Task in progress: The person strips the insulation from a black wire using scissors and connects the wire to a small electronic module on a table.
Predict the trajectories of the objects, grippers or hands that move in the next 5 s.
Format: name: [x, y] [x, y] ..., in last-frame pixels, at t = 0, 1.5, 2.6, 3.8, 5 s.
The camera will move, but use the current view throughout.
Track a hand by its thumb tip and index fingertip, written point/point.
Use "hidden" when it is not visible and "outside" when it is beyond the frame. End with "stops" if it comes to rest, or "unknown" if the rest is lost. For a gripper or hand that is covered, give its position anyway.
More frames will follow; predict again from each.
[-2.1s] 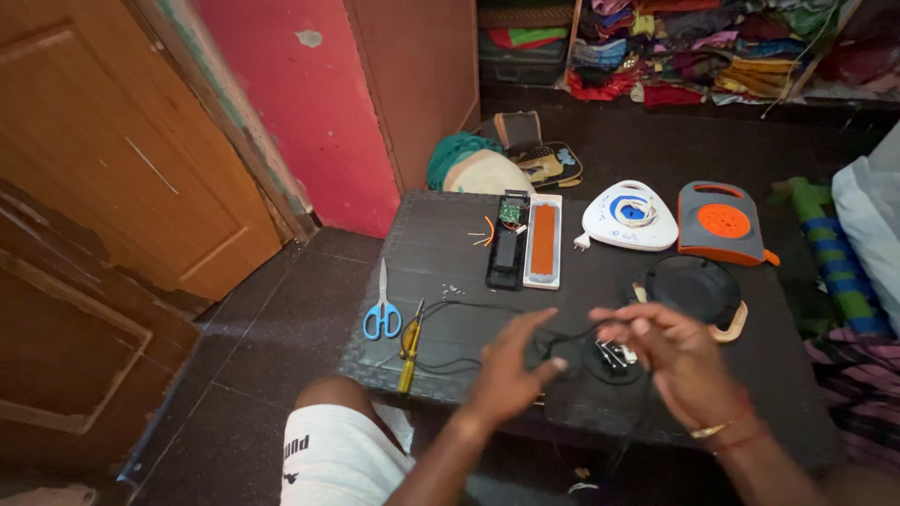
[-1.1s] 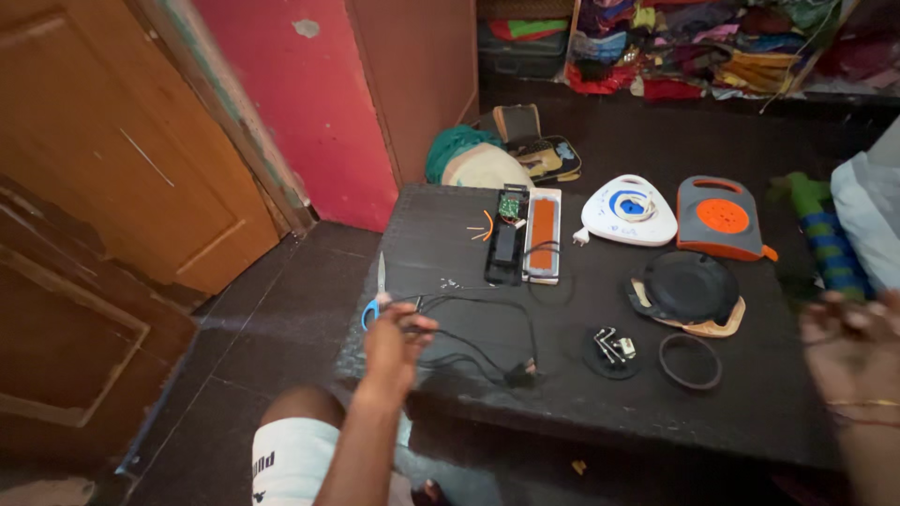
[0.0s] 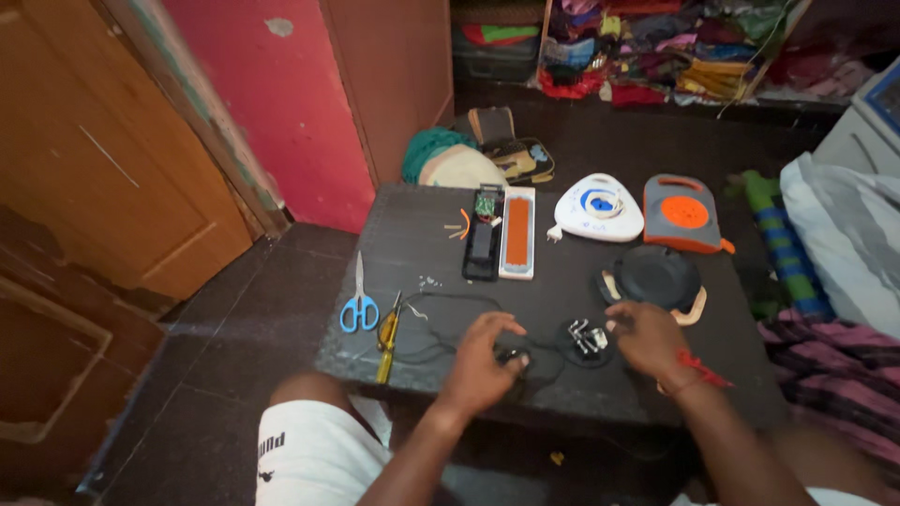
black power cord with plug: [503, 349] [465, 303] [481, 349] [496, 339] [491, 331]
black casing with green circuit board: [484, 233] [438, 215] [463, 223] stops
white cover with orange panel: [517, 232] [461, 198] stops
long yellow screwdriver: [387, 354] [387, 354] [410, 370] [410, 317] [482, 259]
short yellow screwdriver: [390, 323] [390, 323] [401, 342] hidden [486, 253]
short orange wire piece: [464, 222] [425, 226] [439, 240] stops
left hand: [520, 360]/[515, 329] [459, 293]/[442, 287] [393, 310]/[388, 310] [401, 346]/[406, 327] [466, 259]/[473, 245]
right hand: [611, 326]/[610, 313] [457, 259]/[468, 212] [409, 362]/[415, 346] [502, 335]/[514, 320] [501, 330]/[511, 321]

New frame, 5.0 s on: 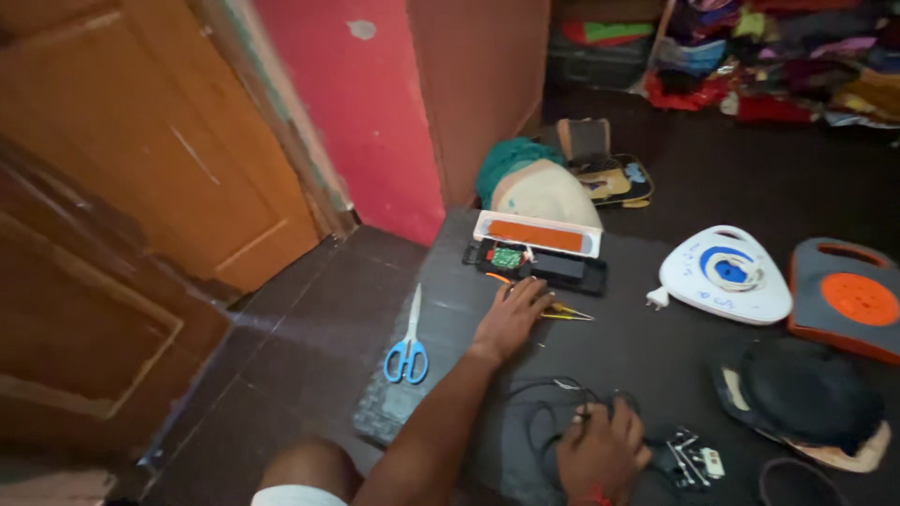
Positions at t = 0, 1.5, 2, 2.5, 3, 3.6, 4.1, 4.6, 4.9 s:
black power cord with plug: [565, 417] [565, 425] [586, 427] [592, 448] [600, 449] [562, 399] [569, 418] [570, 434] [562, 439]
long yellow screwdriver: [560, 316] [533, 321] stops
dark plastic ring: [804, 485] [804, 485] [804, 485] [804, 485] [800, 474] [680, 335] [689, 353] stops
left hand: [539, 316]/[550, 299] [499, 359]/[455, 313] [515, 342]/[481, 302] outside/[618, 478] outside/[637, 474] [626, 496]/[632, 425] outside/[641, 462] outside/[616, 491] outside/[585, 455]
right hand: [578, 419]/[593, 408] [588, 426]/[593, 410] [592, 424]/[602, 406] [674, 453]/[686, 449] [804, 497]/[795, 454] [686, 390]/[675, 355] [751, 414]/[767, 412] [753, 446]/[755, 418] [709, 490]/[706, 471]

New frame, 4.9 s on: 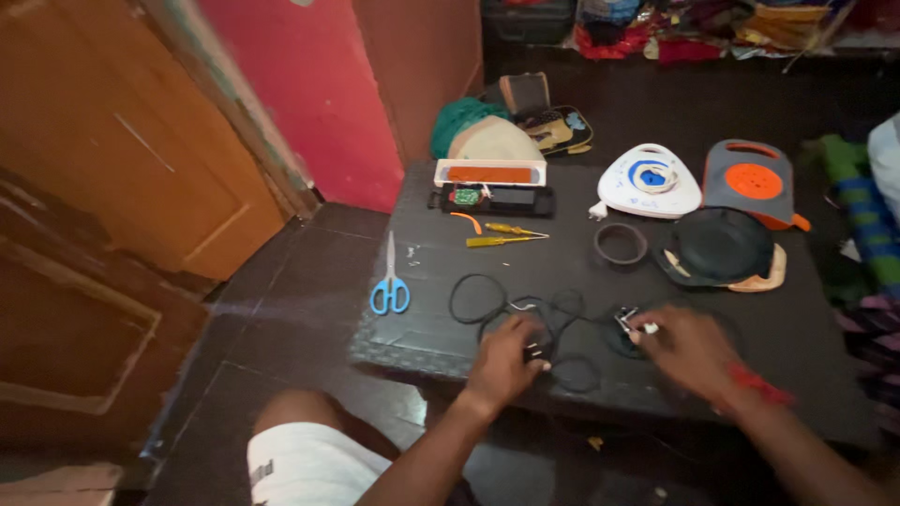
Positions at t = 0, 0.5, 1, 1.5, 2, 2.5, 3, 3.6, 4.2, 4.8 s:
black power cord with plug: [523, 320] [545, 329] [547, 330] [547, 327] stops
left hand: [548, 366]/[542, 329] [558, 372]/[570, 371] [569, 403]/[573, 384] [565, 341]/[574, 346] [571, 359]/[577, 363] [555, 328]/[560, 349] [565, 337]/[561, 358] [576, 359]/[574, 363] [581, 350]/[583, 358] [578, 344]/[585, 344]
right hand: [636, 340]/[635, 330] [613, 342]/[599, 350] [586, 347]/[579, 352] [577, 349]/[573, 355] [584, 348]/[578, 349] [592, 355]/[580, 343] [595, 345]/[587, 346] [580, 358]/[577, 333] [598, 341]/[592, 337] [593, 332]/[600, 343]

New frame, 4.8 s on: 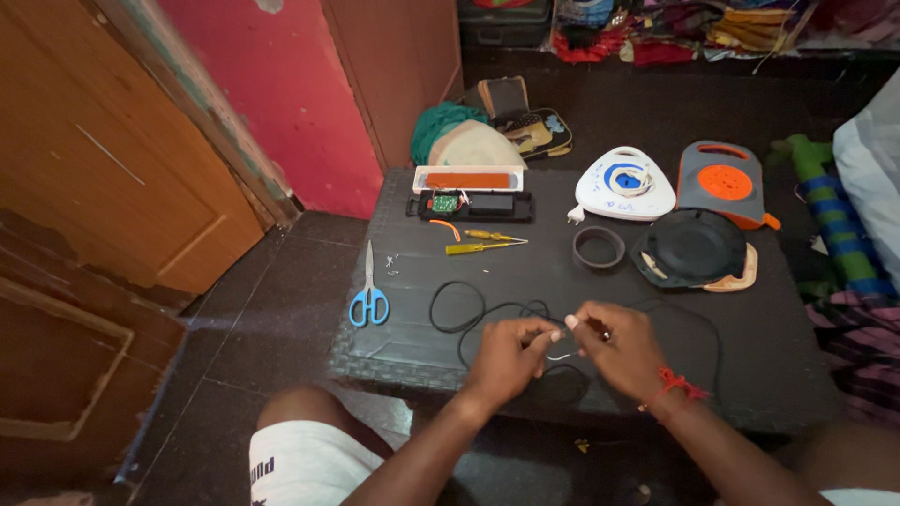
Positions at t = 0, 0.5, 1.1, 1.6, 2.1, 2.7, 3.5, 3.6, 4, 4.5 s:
black power cord with plug: [529, 316] [528, 317] [521, 318] [504, 314] [458, 313] [467, 310] [481, 315] [479, 309] [458, 311] [503, 335]
blue-handled scissors: [368, 292] [368, 292] [368, 292] [368, 292] [368, 292] [345, 282] [353, 282] [337, 282] [509, 337] [607, 338]
left hand: [555, 335]/[562, 334] [552, 344]/[555, 348] [527, 337]/[533, 342] [517, 339]/[527, 344] [436, 318]/[440, 319] [438, 314]/[445, 310] [443, 314]/[453, 312] [445, 313]/[456, 311] [462, 316]/[475, 330] [507, 341]/[513, 354]
right hand: [569, 322]/[576, 332] [592, 298]/[597, 349] [578, 348]/[572, 354] [550, 349]/[545, 347] [461, 296]/[457, 295] [319, 309]/[342, 305] [342, 311]/[368, 303] [339, 305]/[360, 309] [516, 391]/[514, 385] [570, 370]/[564, 370]

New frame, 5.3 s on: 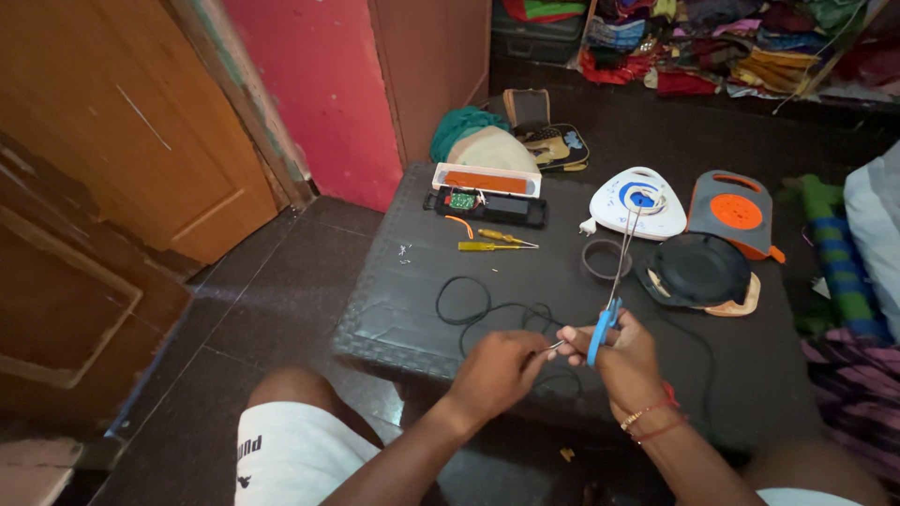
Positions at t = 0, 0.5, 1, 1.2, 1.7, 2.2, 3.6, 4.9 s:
black power cord with plug: [527, 323] [519, 315] [514, 313] [517, 315] [517, 317] [501, 310] [511, 314] [527, 318]
blue-handled scissors: [610, 306] [589, 353] [556, 385] [556, 386] [553, 382] [524, 330] [592, 303] [606, 310]
left hand: [550, 353]/[545, 352] [516, 320]/[510, 330] [518, 328]/[514, 348] [530, 341]/[526, 351] [524, 337]/[520, 349] [500, 297]/[497, 311] [520, 315]/[532, 306] [542, 320]/[548, 321]
right hand: [569, 331]/[591, 316] [575, 359]/[579, 379] [556, 405]/[572, 435] [548, 398]/[573, 432] [545, 394]/[574, 429] [519, 342]/[542, 377] [540, 320]/[550, 309] [577, 324]/[597, 307]

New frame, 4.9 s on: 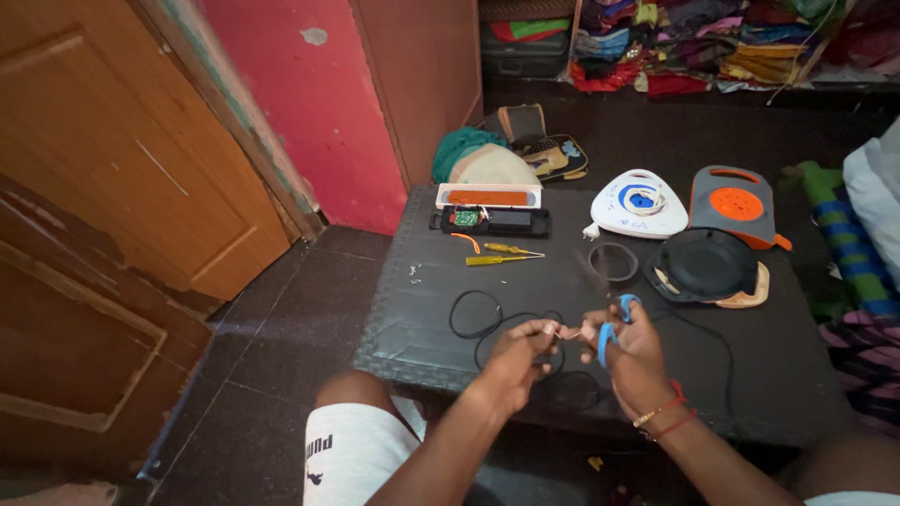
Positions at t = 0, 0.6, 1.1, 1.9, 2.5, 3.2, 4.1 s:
blue-handled scissors: [613, 312] [580, 302] [568, 311] [575, 318] [600, 314] [610, 353] [593, 379]
left hand: [552, 327]/[558, 328] [526, 315]/[531, 313] [489, 301]/[492, 299] [563, 331]/[566, 327] [574, 346]/[568, 345] [538, 319]/[535, 319] [549, 325]/[552, 326]
right hand: [586, 328]/[604, 310] [566, 329]/[572, 304] [555, 338]/[560, 317] [565, 346]/[583, 312] [586, 334]/[590, 324] [627, 343]/[599, 395] [604, 358]/[604, 432]

